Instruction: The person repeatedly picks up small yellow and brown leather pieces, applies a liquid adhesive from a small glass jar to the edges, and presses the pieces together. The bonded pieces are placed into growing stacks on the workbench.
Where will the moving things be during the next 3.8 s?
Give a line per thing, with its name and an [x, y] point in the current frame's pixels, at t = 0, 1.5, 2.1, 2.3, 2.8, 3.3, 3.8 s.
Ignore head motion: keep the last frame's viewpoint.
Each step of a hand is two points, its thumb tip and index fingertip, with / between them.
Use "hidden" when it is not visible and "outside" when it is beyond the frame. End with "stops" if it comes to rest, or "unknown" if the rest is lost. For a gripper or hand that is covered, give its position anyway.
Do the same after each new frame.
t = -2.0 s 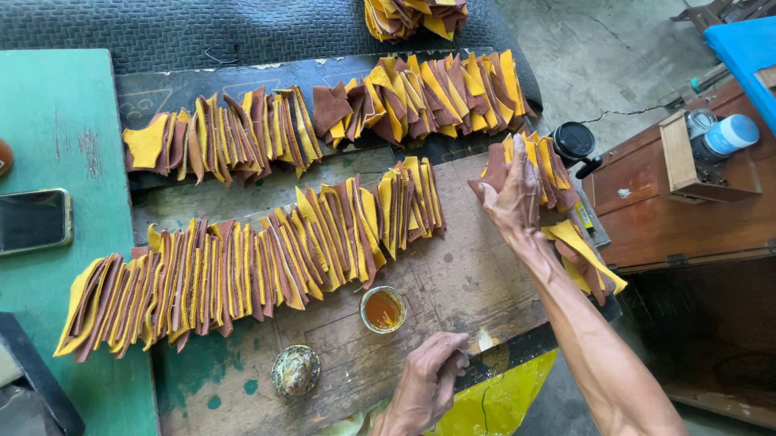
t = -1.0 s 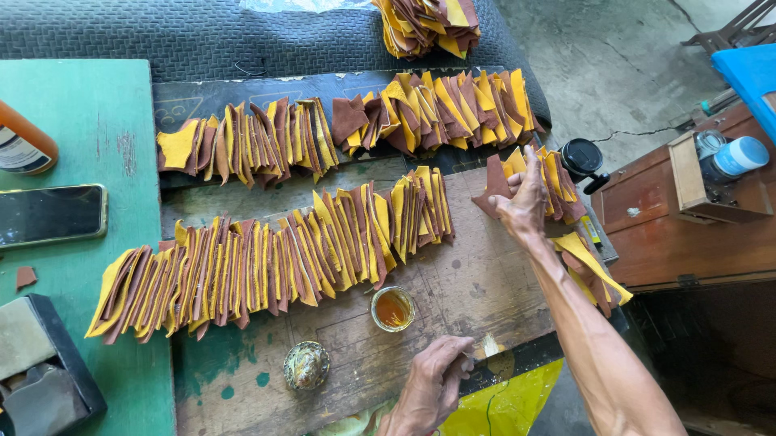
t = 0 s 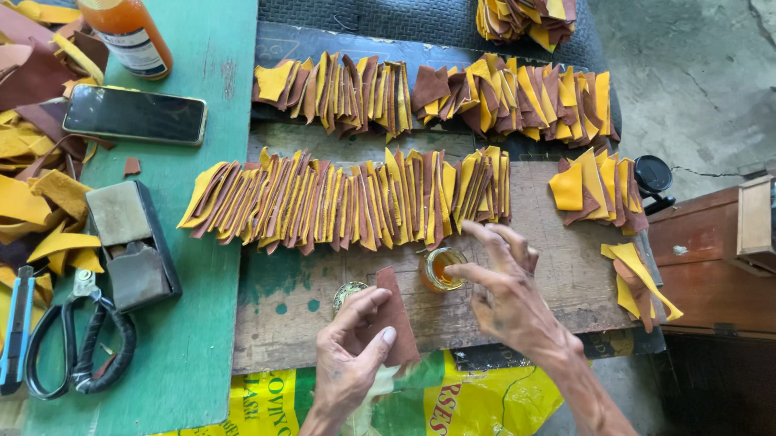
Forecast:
brown leather piece: [395, 317] [403, 331] [418, 334] [414, 329] [415, 320] [406, 309] [425, 328]
left hand: [390, 335]/[387, 297] [400, 347]/[400, 296] [412, 353]/[414, 297] [411, 348]/[412, 293] [413, 339]/[409, 284] [407, 326]/[399, 273] [423, 348]/[425, 290]
right hand: [475, 299]/[452, 276] [472, 285]/[449, 294] [438, 344]/[432, 286] [448, 343]/[430, 303] [450, 343]/[431, 318] [469, 346]/[441, 346] [451, 353]/[446, 275]

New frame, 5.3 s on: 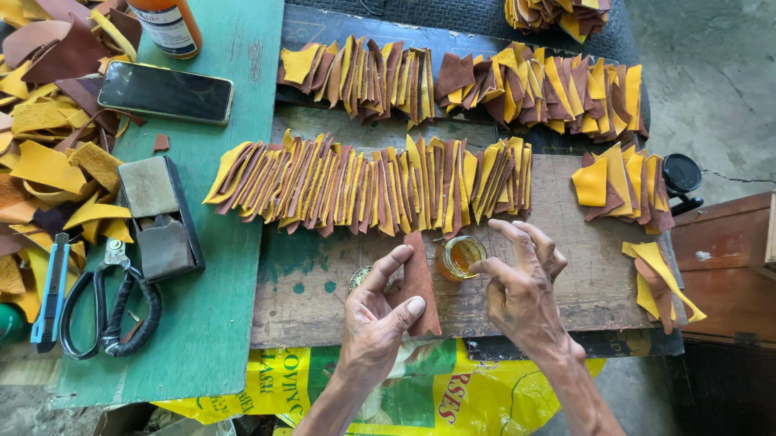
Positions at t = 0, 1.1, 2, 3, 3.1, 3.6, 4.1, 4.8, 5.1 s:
brown leather piece: [417, 285] [426, 287] [422, 282] [585, 308] [599, 302] [656, 275] [667, 275] [674, 269] [671, 252]
left hand: [423, 305]/[409, 251] [431, 308]/[422, 251] [420, 301]/[414, 248] [589, 312]/[589, 282] [601, 303]/[604, 273] [659, 271]/[660, 251] [665, 270]/[671, 251] [678, 272]/[672, 263] [676, 275]/[675, 263]
right hand: [497, 282]/[476, 272] [465, 324]/[445, 290] [478, 344]/[450, 336] [697, 285]/[722, 248] [680, 288]/[714, 249] [672, 294]/[715, 267] [685, 297]/[741, 272] [699, 297]/[745, 266] [685, 278]/[736, 238]

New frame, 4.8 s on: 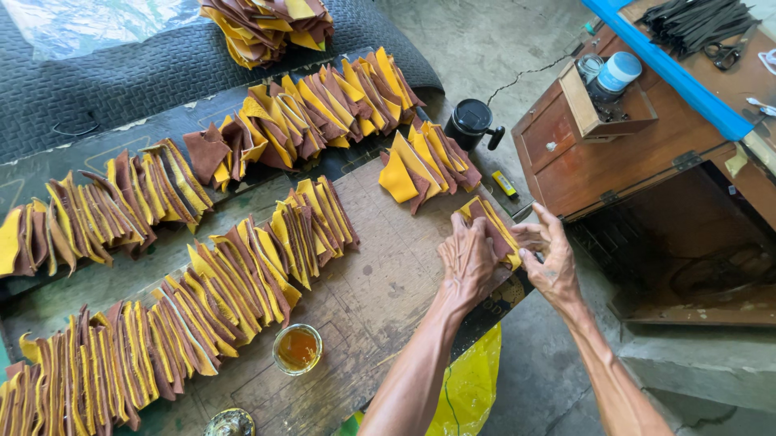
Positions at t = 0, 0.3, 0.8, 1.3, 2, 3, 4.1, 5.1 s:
brown leather piece: [492, 233] [482, 220] [481, 235] [491, 241] stops
yellow leather piece: [396, 178] [396, 178] [396, 178] [396, 178] [388, 178] [383, 408] outside outside
left hand: [491, 240]/[484, 233] [491, 245]/[486, 233] [461, 250]/[454, 224] [449, 263]/[448, 240] [449, 269]/[447, 249] outside/[327, 392] outside outside
right hand: [520, 250]/[536, 205] [500, 240]/[512, 189] [497, 242]/[504, 190] [482, 207]/[493, 167] [393, 201]/[405, 136] [374, 435]/[377, 395] outside/[313, 387] [298, 413]/[248, 405]

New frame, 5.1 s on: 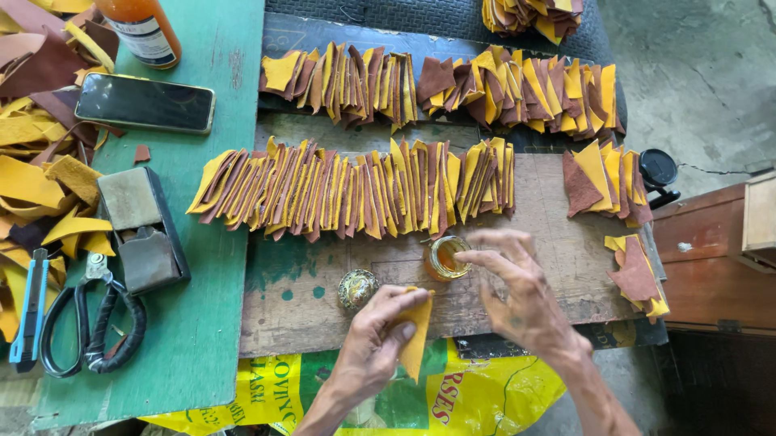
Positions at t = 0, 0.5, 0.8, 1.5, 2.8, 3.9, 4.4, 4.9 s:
yellow leather piece: [415, 331] [403, 318] [403, 316] [401, 318] [419, 322] [417, 314] [418, 301] [413, 290]
left hand: [408, 329]/[427, 296] [407, 318]/[411, 282] [410, 314]/[408, 277] [406, 316]/[402, 276] [423, 323]/[424, 277] [421, 314]/[418, 269] [429, 320]/[419, 258] [427, 309]/[410, 248]
right hand: [475, 287]/[456, 256] [484, 276]/[447, 260] [490, 279]/[466, 275] [487, 279]/[464, 283] [460, 318]/[438, 274] [459, 328]/[435, 299] [448, 348]/[445, 283] [442, 364]/[435, 301]

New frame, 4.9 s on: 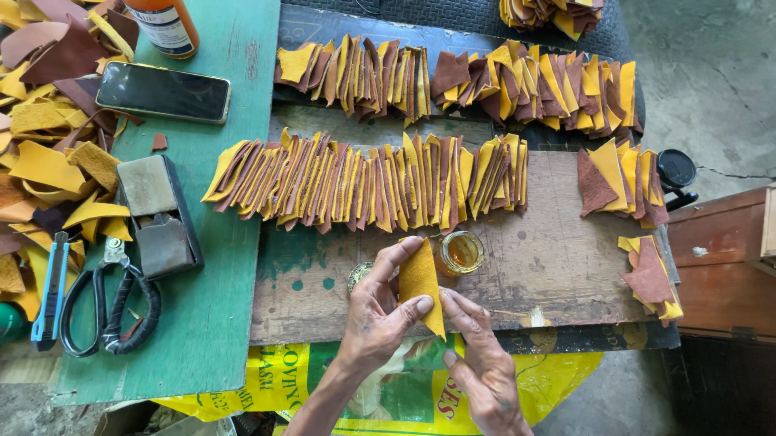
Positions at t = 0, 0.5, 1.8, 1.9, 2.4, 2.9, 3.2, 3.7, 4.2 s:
yellow leather piece: [421, 283] [414, 275] [413, 276] [411, 273] [415, 269] [569, 308] [634, 274] [651, 272] [646, 268]
left hand: [435, 302]/[419, 242] [427, 292]/[405, 235] [432, 296]/[402, 234] [430, 293]/[400, 233] [437, 291]/[407, 230] [577, 310]/[588, 274] [652, 276]/[649, 245] [667, 268]/[669, 237] [662, 271]/[665, 243]
right hand: [448, 358]/[443, 295] [447, 349]/[440, 297] [467, 336]/[447, 301] [469, 340]/[447, 307] [477, 346]/[450, 314] [733, 327]/outside [725, 329]/[765, 295] [725, 309]/[764, 274] [684, 288]/[727, 256]

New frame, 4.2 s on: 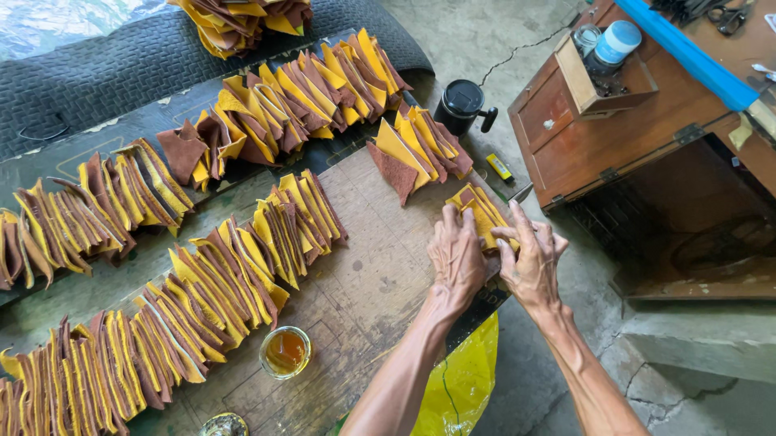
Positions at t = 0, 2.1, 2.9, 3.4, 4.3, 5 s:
brown leather piece: [393, 171] [377, 165] [261, 408] outside outside outside
left hand: [478, 238]/[467, 211] outside outside/[177, 428] outside outside outside
right hand: [502, 244]/[513, 201] [373, 182]/[360, 130] [274, 412]/[250, 363] [303, 392]/[251, 394] [295, 405]/[262, 422] outside

